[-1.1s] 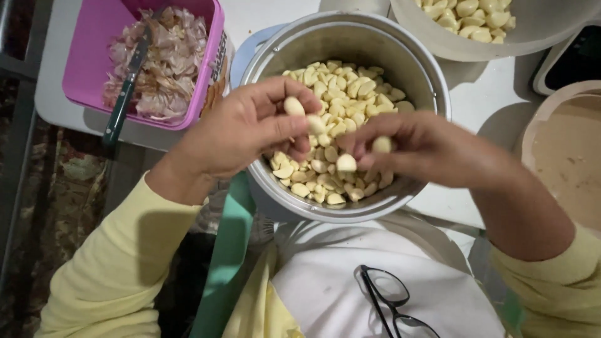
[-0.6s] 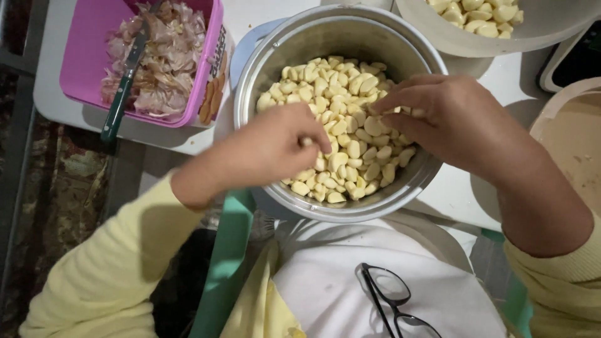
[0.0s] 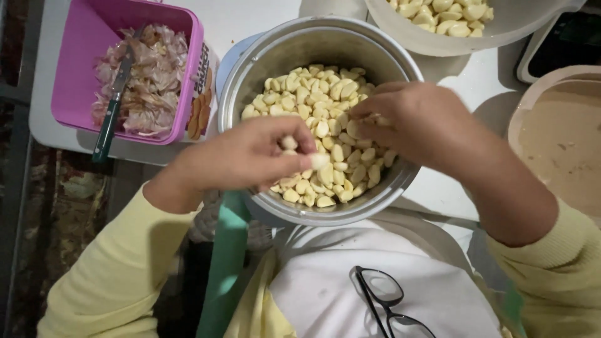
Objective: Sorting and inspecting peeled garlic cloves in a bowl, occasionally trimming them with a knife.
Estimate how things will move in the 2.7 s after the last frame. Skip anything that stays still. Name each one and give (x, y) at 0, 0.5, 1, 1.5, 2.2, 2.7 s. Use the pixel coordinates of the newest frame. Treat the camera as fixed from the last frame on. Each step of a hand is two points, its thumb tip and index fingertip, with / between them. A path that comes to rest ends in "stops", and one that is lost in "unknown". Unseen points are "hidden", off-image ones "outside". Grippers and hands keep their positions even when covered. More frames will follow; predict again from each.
handful of peeled garlic cloves: (302, 153) (297, 134) (299, 118) (298, 125) (329, 146) (384, 12)
handful of peeled garlic cloves: (366, 124) (382, 114) hidden hidden (418, 120) (462, 40)
left hand: (310, 163)/(310, 164) (302, 132)/(331, 117) (311, 115)/(312, 118) (313, 130)/(325, 126) (335, 155)/(350, 146) outside
right hand: (356, 131)/(351, 117) (366, 116)/(346, 101) (366, 90)/(359, 79) (356, 178)/(365, 171) (420, 97)/(391, 98) outside

